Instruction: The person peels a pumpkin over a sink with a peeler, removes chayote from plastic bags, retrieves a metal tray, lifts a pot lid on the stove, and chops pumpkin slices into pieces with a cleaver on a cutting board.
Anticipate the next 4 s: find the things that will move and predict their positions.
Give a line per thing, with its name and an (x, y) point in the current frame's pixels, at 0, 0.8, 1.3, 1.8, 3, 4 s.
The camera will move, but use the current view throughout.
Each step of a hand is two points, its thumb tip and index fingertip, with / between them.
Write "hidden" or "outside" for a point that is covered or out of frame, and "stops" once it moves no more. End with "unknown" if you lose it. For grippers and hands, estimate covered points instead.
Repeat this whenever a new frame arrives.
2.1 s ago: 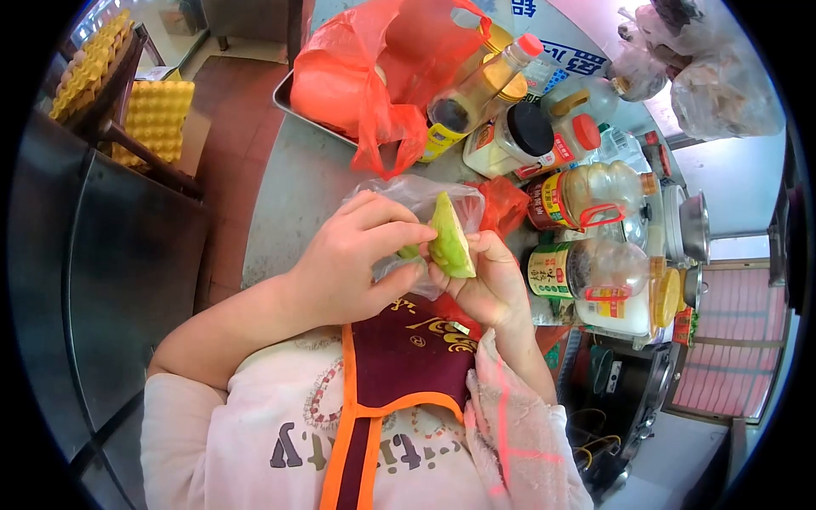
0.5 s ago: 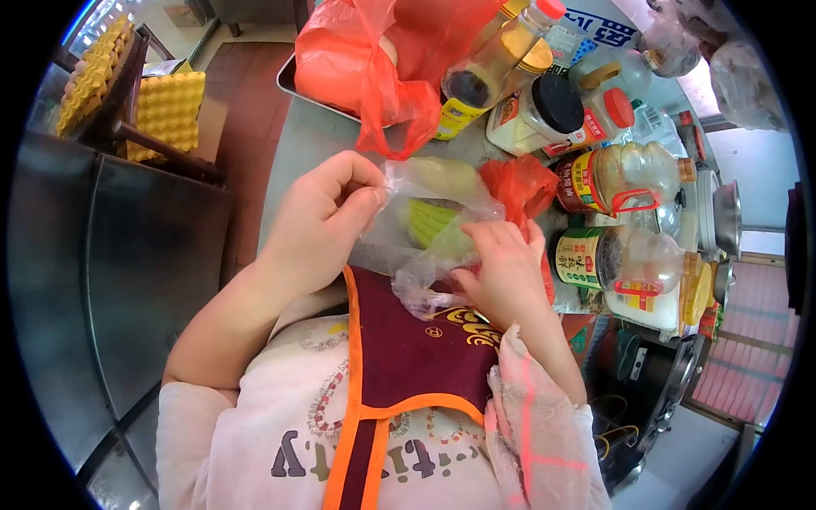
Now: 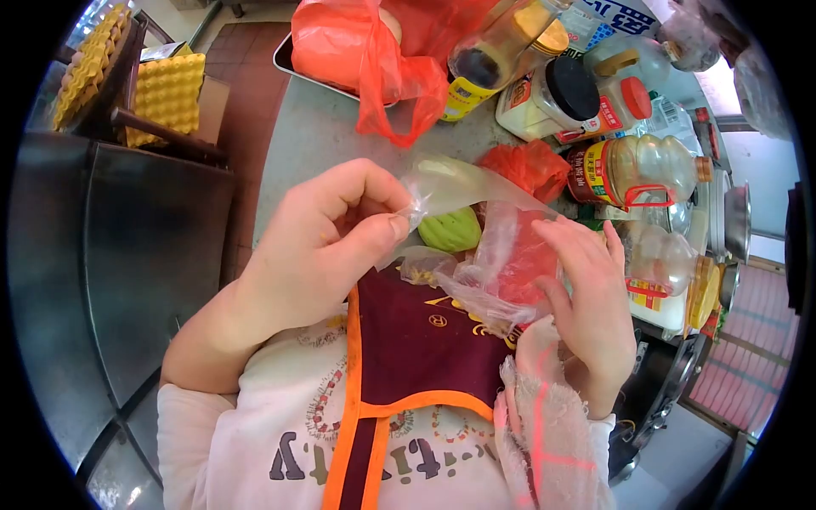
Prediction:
ridged green chayote: (450, 229) (440, 232) (451, 228) (466, 244) (483, 217) (437, 205)
clear plastic bag: (472, 240) (431, 230) (428, 242) (439, 260) (451, 246) (480, 233)
left hand: (396, 229)/(404, 217) (372, 228)/(399, 203) (342, 214)/(367, 185) (357, 223)/(389, 176) (340, 231)/(377, 197) (341, 242)/(373, 206)
right hand: (550, 277)/(546, 230) (441, 252)/(457, 200) (455, 263)/(467, 196) (507, 253)/(451, 226) (522, 180)/(463, 185) (517, 221)/(517, 173)

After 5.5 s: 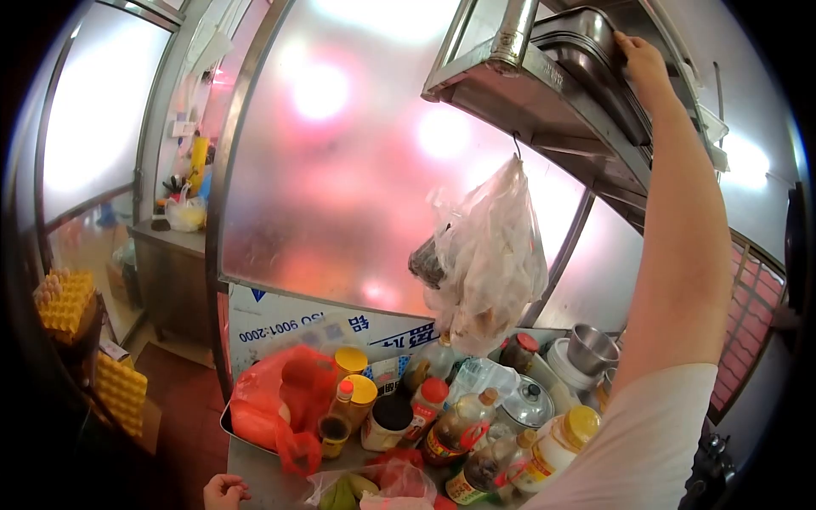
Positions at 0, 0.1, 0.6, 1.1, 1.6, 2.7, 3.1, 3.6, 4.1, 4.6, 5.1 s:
rectangular metal tray: (589, 57) (601, 43) (734, 154) (579, 478) outside hidden hidden hidden hidden hidden hidden
left hand: (236, 487)/(240, 481) (236, 483)/(240, 477) (261, 492)/(268, 485) (497, 503)/(513, 498) outside unknown
right hand: (614, 31)/(615, 40) (642, 18)/(641, 27) unknown

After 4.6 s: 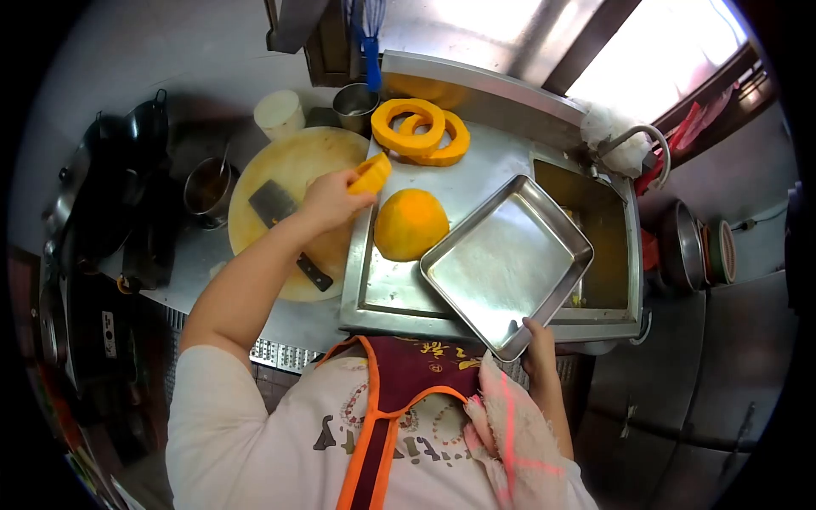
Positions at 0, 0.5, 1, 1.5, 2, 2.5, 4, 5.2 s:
rectangular metal tray: (507, 265) (494, 256) (477, 254) stops
orange pumpkin slice: (370, 176) (266, 233) (260, 267) (263, 245) (263, 244) (269, 228) (277, 235) (277, 235)
black-handled cleaver: (277, 209) (277, 209) (277, 209) (286, 212) (296, 211) (322, 187) (281, 237) (258, 210)
left hand: (370, 200)/(359, 191) (261, 256)/(259, 246) (275, 300)/(267, 284) (274, 284)/(271, 267) (240, 275)/(236, 237) (243, 269)/(239, 237) (278, 169)/(278, 164) (69, 254)/(65, 246)
right hand: (528, 318)/(524, 316) (512, 315)/(524, 314) (414, 296)/(417, 285) (312, 281)/(314, 259) (293, 266)/(307, 254) (279, 257)/(295, 250) (260, 259)/(274, 257) (254, 254)/(259, 261)

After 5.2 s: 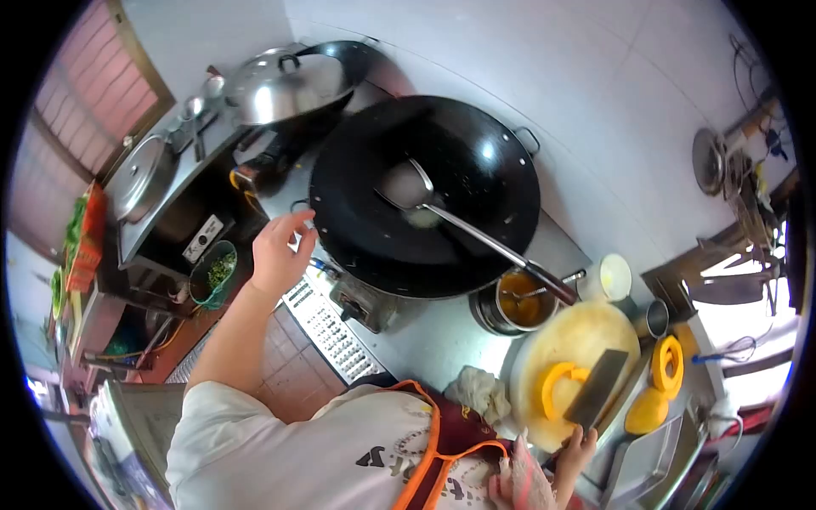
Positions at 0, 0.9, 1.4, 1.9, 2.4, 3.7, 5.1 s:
black-handled cleaver: (595, 390) (554, 458) (520, 499) outside outside (364, 507) outside
domed steel pot lid: (287, 87) (308, 95) (317, 98) (339, 1) outside (450, 358) hidden

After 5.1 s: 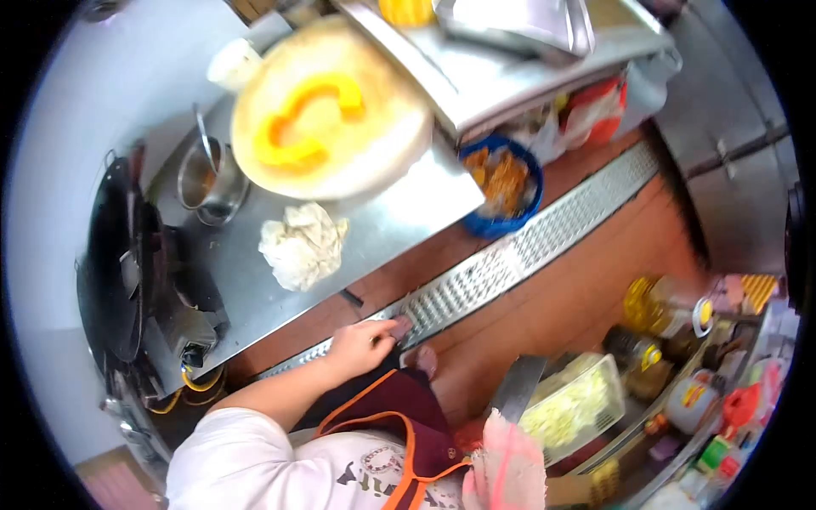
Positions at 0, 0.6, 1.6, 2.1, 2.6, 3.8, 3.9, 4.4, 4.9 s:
orange pumpkin slice: (306, 121) (288, 136) (349, 114) (321, 134) (315, 134) (337, 115) (338, 127) (329, 138) (330, 136)
black-handled cleaver: (516, 389) (539, 170) (401, 48) (336, 115) (316, 115) (367, 62) (364, 67) (339, 98) (345, 99)
left hand: (385, 334)/(389, 317) (304, 160)/(295, 134) (326, 165)/(330, 140) (296, 183)/(290, 156) (305, 174)/(295, 158) (331, 135)/(324, 120) (326, 146)/(322, 128) (324, 158)/(314, 139) (337, 154)/(318, 143)
right hand: (508, 437)/(510, 439) (554, 274)/(564, 262) (476, 78)/(476, 71) (409, 129)/(410, 111) (383, 111)/(382, 106) (408, 88)/(413, 89) (407, 92)/(410, 91) (392, 117)/(397, 109) (399, 116)/(400, 108)

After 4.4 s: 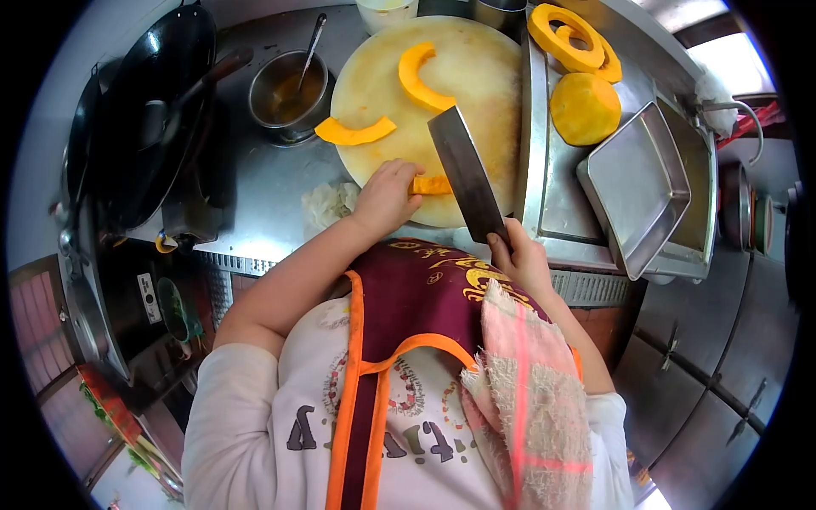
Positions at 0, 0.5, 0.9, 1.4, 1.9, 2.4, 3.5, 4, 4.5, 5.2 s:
orange pumpkin slice: (431, 185) (433, 185) (435, 184) (438, 181) (436, 174) (434, 180) (446, 167) (430, 172) (405, 165) (419, 168)
black-handled cleaver: (467, 176) (470, 179) (473, 180) (443, 185) (481, 168) (474, 171) (448, 173) (461, 171) (457, 160) (440, 176)
left hand: (415, 197)/(419, 175) (428, 206)/(419, 179) (429, 203)/(423, 181) (420, 197)/(418, 177) (427, 199)/(416, 184) (430, 182)/(416, 168) (429, 186)/(422, 161) (423, 187)/(421, 169) (398, 174)/(393, 156) (420, 173)/(413, 165)
right hand: (489, 238)/(496, 232) (493, 240)/(498, 231) (497, 240)/(501, 234) (484, 244)/(489, 239) (497, 227)/(505, 227) (495, 230)/(500, 227) (489, 236)/(493, 230) (490, 223)/(498, 217) (473, 213)/(484, 213) (478, 232)/(488, 227)

